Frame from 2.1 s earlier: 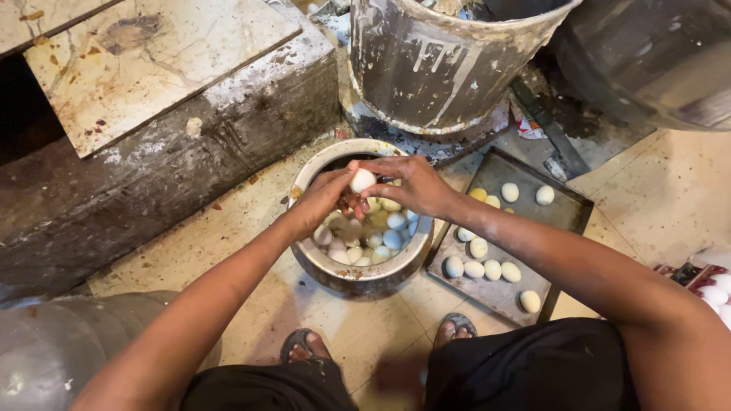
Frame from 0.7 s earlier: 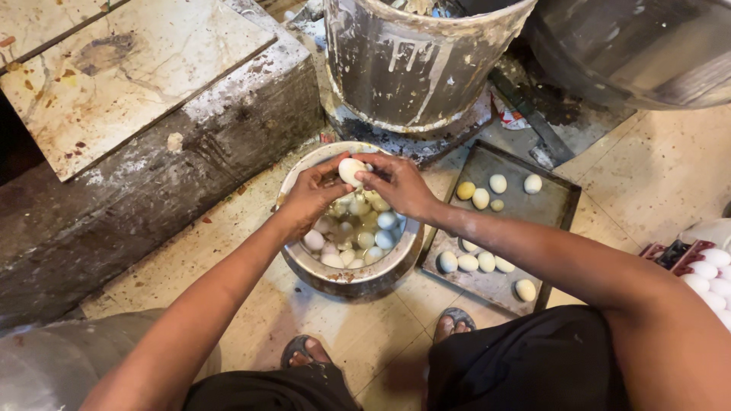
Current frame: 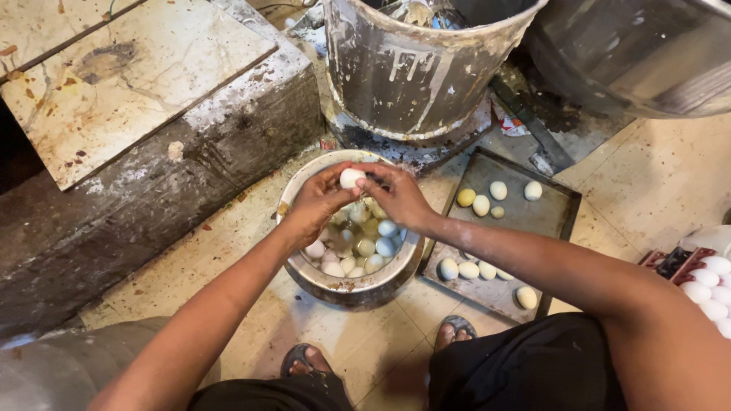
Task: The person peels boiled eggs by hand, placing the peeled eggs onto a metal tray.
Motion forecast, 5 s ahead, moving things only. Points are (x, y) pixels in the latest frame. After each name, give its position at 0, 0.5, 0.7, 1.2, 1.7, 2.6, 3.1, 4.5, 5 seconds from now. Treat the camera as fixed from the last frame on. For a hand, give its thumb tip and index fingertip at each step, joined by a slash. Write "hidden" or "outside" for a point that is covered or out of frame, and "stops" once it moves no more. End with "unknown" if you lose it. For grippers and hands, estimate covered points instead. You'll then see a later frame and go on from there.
boiled egg: (352, 178) (352, 186) (346, 184) (345, 192) (349, 197) (442, 229) (484, 243) hidden hidden
boiled egg: hidden hidden hidden hidden hidden hidden hidden (346, 266) (338, 243)
left hand: (356, 192)/(354, 165) (355, 197)/(354, 167) (340, 184)/(345, 167) (333, 175)/(347, 174) (331, 165)/(350, 171) (345, 211)/(362, 204) (329, 200)/(337, 191) (315, 214)/(331, 198) (323, 216)/(337, 193)
right hand: (361, 183)/(355, 171) (368, 183)/(362, 176) (373, 184)/(367, 173) (351, 196)/(346, 179) (355, 186)/(354, 183) (477, 228)/(474, 217) (403, 163)/(409, 158) (334, 267)/(329, 267) (332, 244)/(316, 242)

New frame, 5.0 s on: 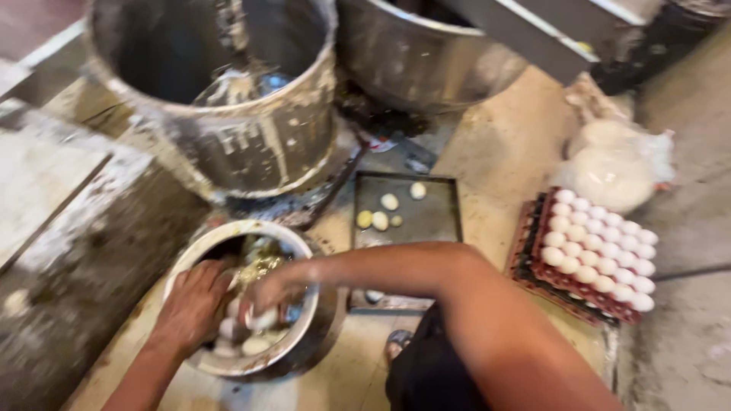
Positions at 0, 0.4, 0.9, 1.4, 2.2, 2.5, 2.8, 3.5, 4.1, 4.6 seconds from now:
boiled egg: (263, 316) (223, 266) (228, 279) (215, 274) (221, 273) (220, 272) (210, 283) (242, 280) (260, 236) (277, 197)
left hand: (227, 301)/(234, 272) (240, 268)/(240, 254) (249, 276)/(243, 250) (241, 272)/(232, 252) (242, 275)/(230, 248) (241, 273)/(234, 248) (225, 273)/(226, 249) (238, 275)/(238, 268) (242, 321)/(248, 308) (243, 309)/(245, 300)
right hand: (255, 320)/(240, 325) (239, 258)/(226, 251) (246, 254)/(241, 252) (239, 266)/(230, 249) (244, 254)/(238, 251) (245, 257)/(240, 247) (266, 248)/(257, 238) (259, 291)/(251, 268) (306, 308)/(303, 301) (278, 209)/(291, 207)

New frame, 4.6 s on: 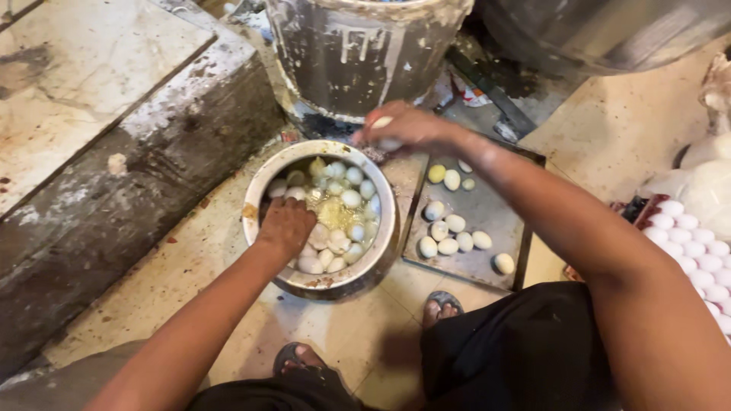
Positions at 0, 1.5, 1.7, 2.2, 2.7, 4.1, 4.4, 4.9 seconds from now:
boiled egg: (383, 126) (479, 195) stops
boiled egg: hidden hidden hidden (322, 253) (320, 182) (307, 185) stops
left hand: (300, 229)/(303, 222) (295, 212)/(302, 196) (293, 212)/(297, 197) (291, 219)/(300, 199) (301, 172)/(317, 176) (304, 184)/(298, 173) stops
right hand: (365, 140)/(376, 142) (341, 252)/(334, 247) (325, 264)/(315, 262) (310, 255)/(291, 251) (317, 191)/(305, 172) (316, 201)/(313, 173) (318, 201)/(316, 172) (319, 193)/(317, 176)

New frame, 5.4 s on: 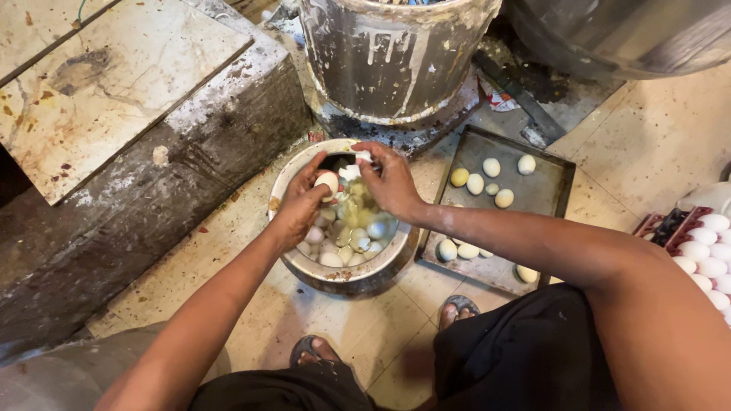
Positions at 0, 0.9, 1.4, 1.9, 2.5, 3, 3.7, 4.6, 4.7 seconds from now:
boiled egg: (327, 184) (406, 144) (446, 124) (473, 202) stops
boiled egg: hidden hidden hidden hidden hidden (344, 263) (326, 193) (328, 187) (320, 186)
left hand: (329, 189)/(330, 161) (317, 229)/(321, 223) (324, 226)/(319, 222) (318, 208)/(318, 206) (299, 207)/(306, 200) (297, 205)/(306, 194) (315, 180)/(324, 186) (332, 187)/(329, 176) (324, 184)/(322, 175)
right hand: (358, 164)/(352, 150) (366, 231)/(360, 219) (435, 138)/(442, 140) (375, 139)/(374, 133) (306, 233)/(300, 228) (330, 268)/(324, 272) (327, 196)/(321, 179) (331, 198)/(324, 177) (338, 199)/(339, 184)

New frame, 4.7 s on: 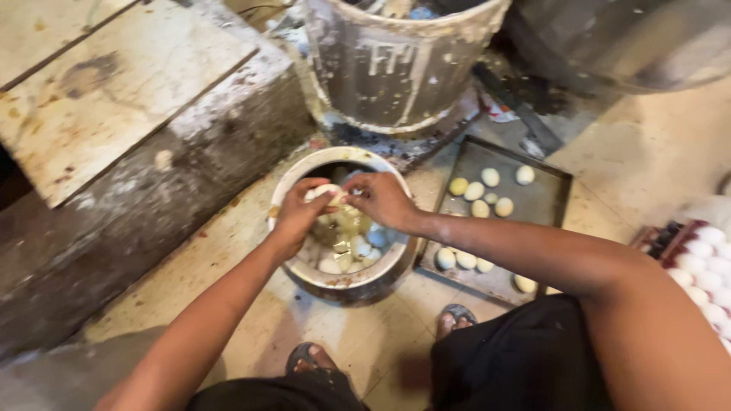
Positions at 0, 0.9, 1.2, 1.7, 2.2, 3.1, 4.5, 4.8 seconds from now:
metal pot: (343, 225) (343, 225) (343, 225) (343, 225) (343, 225) (329, 229) (270, 204) (271, 200)
boiled egg: (327, 194) (348, 205) (346, 195) (353, 188) hidden hidden hidden (506, 213)
left hand: (332, 192)/(329, 184) (334, 186)/(335, 197) (328, 186)/(337, 193) (339, 200)/(342, 194) (315, 231)/(317, 231) (293, 187)/(283, 166) (216, 200)/(241, 152) (271, 245)/(280, 223)
right hand: (345, 207)/(346, 193) (345, 225)/(336, 199) (338, 217)/(337, 193) (344, 206)/(344, 179) (454, 203)/(445, 192) (361, 193)/(366, 157) (311, 235)/(287, 237) (282, 253)/(282, 249)

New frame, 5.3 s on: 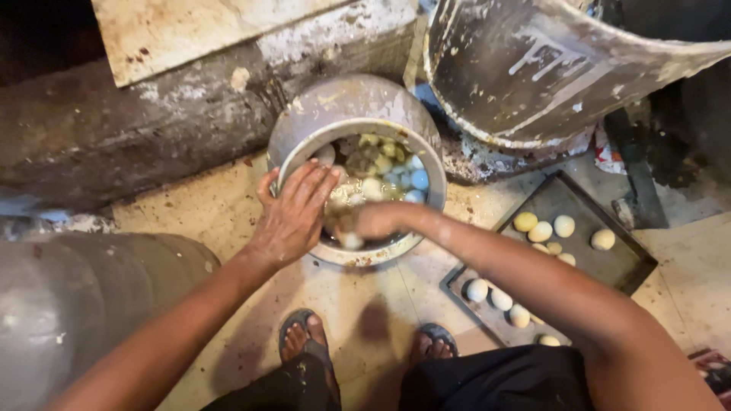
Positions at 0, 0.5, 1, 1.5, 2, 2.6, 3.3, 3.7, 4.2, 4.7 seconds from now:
boiled egg: (352, 239) (349, 193) (370, 185) (375, 177) (374, 170) (357, 172) (358, 182) (390, 193) (553, 264) (556, 272)
left hand: (316, 211)/(336, 171) (344, 212)/(329, 171) (367, 196)/(360, 169) (372, 188)/(368, 160) (358, 177)/(360, 153) (350, 161)/(348, 155) (358, 165)/(362, 167) (355, 158)/(367, 183) (395, 206)/(397, 194) (390, 205)/(394, 192)
right hand: (336, 234)/(334, 231) (347, 207)/(342, 180) (382, 179)/(372, 170) (382, 167)/(382, 154) (390, 165)/(385, 148) (368, 191)/(373, 149) (390, 176)/(385, 163) (371, 208)/(370, 183) (528, 262)/(530, 260) (542, 252)/(535, 237)

